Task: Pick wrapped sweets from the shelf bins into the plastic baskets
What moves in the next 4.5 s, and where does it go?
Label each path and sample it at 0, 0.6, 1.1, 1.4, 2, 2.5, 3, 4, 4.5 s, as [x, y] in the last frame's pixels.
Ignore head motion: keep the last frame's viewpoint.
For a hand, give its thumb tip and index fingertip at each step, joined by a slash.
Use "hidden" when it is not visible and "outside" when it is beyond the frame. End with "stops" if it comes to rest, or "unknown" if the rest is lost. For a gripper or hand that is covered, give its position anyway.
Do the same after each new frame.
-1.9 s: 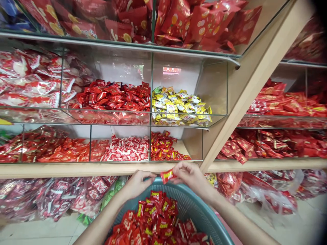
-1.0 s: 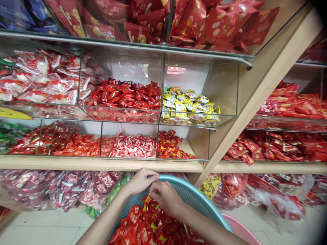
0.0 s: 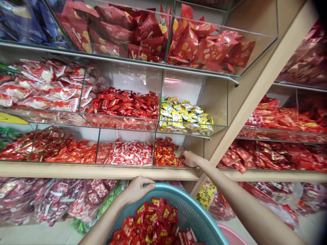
teal plastic basket: [165, 221] [165, 222] [165, 222] [163, 225] [159, 226] [164, 225] [166, 224] [166, 224] [166, 231]
red and yellow wrapped sweet: hidden [182, 156] [179, 156] [171, 177] [150, 205] hidden hidden hidden hidden
red and yellow wrapped sweet: hidden hidden hidden hidden hidden hidden hidden [180, 159] [168, 185]
left hand: [156, 185]/[158, 191] [156, 185]/[158, 190] [156, 186]/[158, 190] [157, 186]/[160, 187] [155, 180]/[152, 194] [154, 176]/[157, 189] stops
right hand: [179, 161]/[181, 162] [184, 153]/[183, 157] [186, 162]/[181, 161] [180, 188]/[171, 184] [152, 198]/[152, 204] [169, 163]/[168, 166] [184, 166]/[178, 156] [182, 159]/[181, 157] [173, 184]/[170, 182]

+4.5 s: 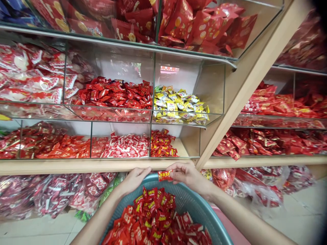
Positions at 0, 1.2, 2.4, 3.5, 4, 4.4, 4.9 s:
teal plastic basket: [163, 216] hidden [163, 205] [163, 196] [164, 196] [164, 199] [165, 201]
right hand: [169, 174]/[166, 172] [151, 148]/[150, 134] [156, 148]/[152, 144] [156, 134]/[158, 134] [162, 130]/[158, 136] [167, 132]/[162, 139] [175, 134]/[168, 135]

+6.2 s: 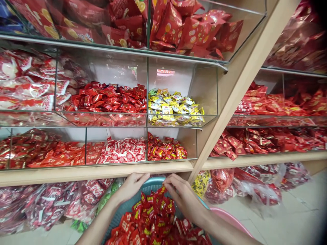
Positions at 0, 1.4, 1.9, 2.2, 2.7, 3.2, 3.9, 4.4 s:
teal plastic basket: [158, 218] [160, 217] [161, 215] [160, 215] [158, 223] [157, 226] [159, 217] [159, 214]
red and yellow wrapped sweet: hidden hidden hidden [166, 155] [165, 194] [162, 208] hidden hidden
right hand: [167, 184]/[164, 190] [173, 155]/[170, 155] [167, 157]/[167, 155] [168, 152]/[168, 153] [167, 185]/[167, 193] [163, 215]/[163, 209] [163, 204]/[163, 200] [166, 192]/[166, 192]

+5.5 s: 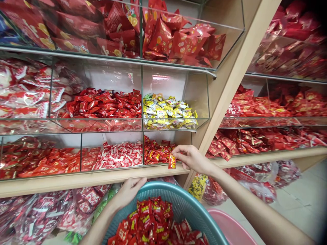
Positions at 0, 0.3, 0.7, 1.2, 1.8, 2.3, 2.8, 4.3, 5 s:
teal plastic basket: [162, 220] [161, 222] [161, 223] [160, 219] [161, 217] [161, 215] [160, 218] [160, 217] [158, 212]
red and yellow wrapped sweet: [172, 161] [165, 191] [156, 197] hidden hidden hidden hidden hidden hidden
red and yellow wrapped sweet: hidden hidden hidden hidden hidden [160, 149] [164, 177] hidden hidden
right hand: [174, 153]/[173, 157] [164, 180]/[160, 188] [155, 191]/[151, 197] [150, 186]/[147, 187] [151, 158]/[156, 154] [163, 146]/[162, 153] [169, 174]/[165, 174] [151, 207]/[144, 196] [167, 147]/[166, 149]

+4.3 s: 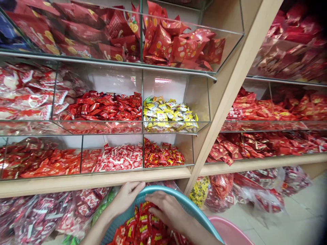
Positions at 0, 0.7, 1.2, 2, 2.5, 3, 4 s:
teal plastic basket: [158, 223] [157, 218] [157, 218] [155, 229] [152, 239] [152, 239] [158, 222]
red and yellow wrapped sweet: hidden [167, 148] [166, 150] [160, 193] [161, 220] hidden hidden
right hand: [150, 212]/[143, 200] [168, 150]/[167, 152] [168, 147]/[168, 151] [165, 191]/[166, 196] [166, 216]/[167, 220] [175, 201]/[172, 206] [160, 157]/[163, 157]

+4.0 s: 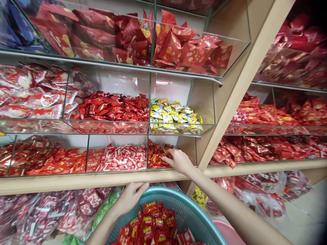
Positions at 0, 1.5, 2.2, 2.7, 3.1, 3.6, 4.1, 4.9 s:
teal plastic basket: [162, 223] [163, 233] [160, 230] [165, 227] [164, 230] [164, 230] stops
red and yellow wrapped sweet: hidden [172, 196] [165, 204] hidden hidden hidden hidden hidden
red and yellow wrapped sweet: hidden hidden hidden hidden hidden [169, 160] [167, 189] [171, 201]
right hand: [164, 158]/[167, 158] [175, 191]/[177, 196] [169, 199]/[170, 200] [174, 159]/[171, 161] [165, 166]/[163, 161] [168, 159]/[166, 153] [173, 186]/[169, 184] [170, 192]/[170, 199]

